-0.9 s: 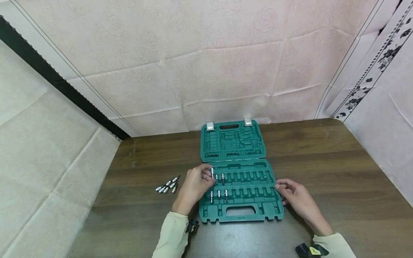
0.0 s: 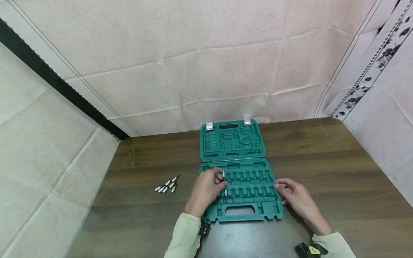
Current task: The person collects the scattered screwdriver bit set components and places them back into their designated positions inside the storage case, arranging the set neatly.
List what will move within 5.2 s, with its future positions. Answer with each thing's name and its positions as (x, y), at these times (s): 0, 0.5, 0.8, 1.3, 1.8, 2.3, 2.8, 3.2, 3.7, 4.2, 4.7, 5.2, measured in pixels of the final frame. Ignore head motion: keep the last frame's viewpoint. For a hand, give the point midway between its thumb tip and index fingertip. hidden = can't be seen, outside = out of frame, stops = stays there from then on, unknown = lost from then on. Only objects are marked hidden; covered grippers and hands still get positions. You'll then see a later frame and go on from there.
left hand: (224, 176) (228, 178) (229, 177) (227, 177) (228, 176) (228, 177) (228, 177) (227, 177) (212, 172) (178, 174) (169, 186) (172, 191)

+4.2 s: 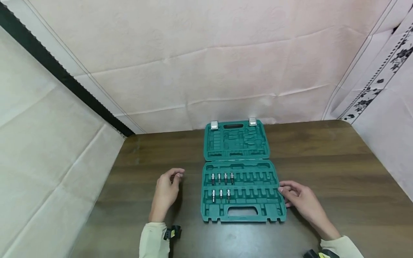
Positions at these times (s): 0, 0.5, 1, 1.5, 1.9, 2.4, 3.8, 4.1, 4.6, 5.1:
chrome socket bit with dark tip: (177, 187) (177, 187) (178, 187) (180, 190) (182, 189) (187, 187) (205, 184) (211, 185) (219, 187) (231, 192)
left hand: (181, 172) (172, 184) (175, 190) (177, 189) (183, 191) (188, 189) (206, 184) (211, 185) (220, 188) (232, 193)

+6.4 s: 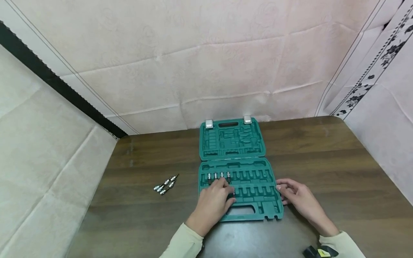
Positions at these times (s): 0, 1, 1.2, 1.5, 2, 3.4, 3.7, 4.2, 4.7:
chrome socket bit with dark tip: (160, 188) (160, 188) (160, 188) hidden hidden (164, 193) (165, 193) (173, 191) (185, 188)
left hand: (234, 195) (205, 184) (194, 183) (177, 188) (165, 192) (163, 195) (165, 194) (173, 194) (184, 190)

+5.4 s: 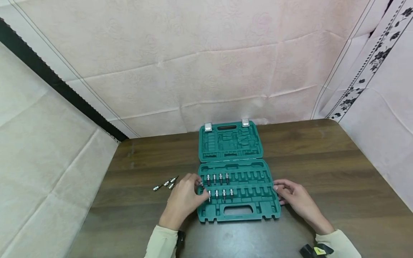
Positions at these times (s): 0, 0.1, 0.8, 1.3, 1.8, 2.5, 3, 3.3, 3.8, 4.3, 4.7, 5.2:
chrome socket bit with dark tip: (202, 186) (205, 185) (220, 180) (228, 181) (232, 182) (233, 176) stops
left hand: (203, 187) (205, 187) (219, 183) (227, 179) (231, 184) (232, 178) (232, 182) (233, 181) (218, 169) (188, 185) (182, 198) (180, 201)

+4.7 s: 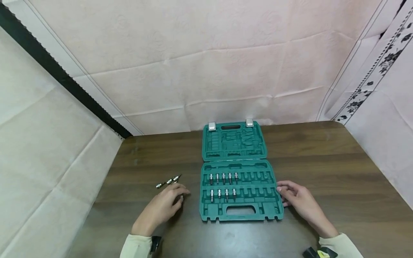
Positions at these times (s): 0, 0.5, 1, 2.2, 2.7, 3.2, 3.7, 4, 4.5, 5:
chrome socket bit with dark tip: hidden (183, 199) (184, 200) (188, 205) (191, 201) (201, 197) (212, 195) (220, 193) (228, 192) (236, 190)
left hand: (185, 196) (182, 200) (184, 204) (189, 208) (191, 204) (200, 199) (213, 196) (220, 195) (229, 193) (235, 191)

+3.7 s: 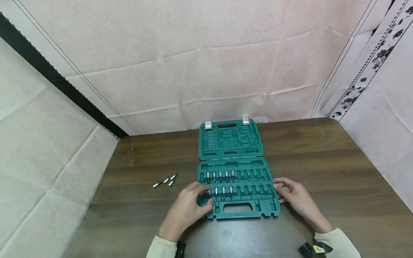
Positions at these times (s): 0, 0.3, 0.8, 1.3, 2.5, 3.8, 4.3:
chrome socket bit with dark tip: (209, 193) (217, 192) (225, 190) (233, 188) hidden (239, 191) (239, 191)
left hand: (210, 195) (217, 193) (225, 191) (232, 189) (239, 190) (219, 180) (190, 173)

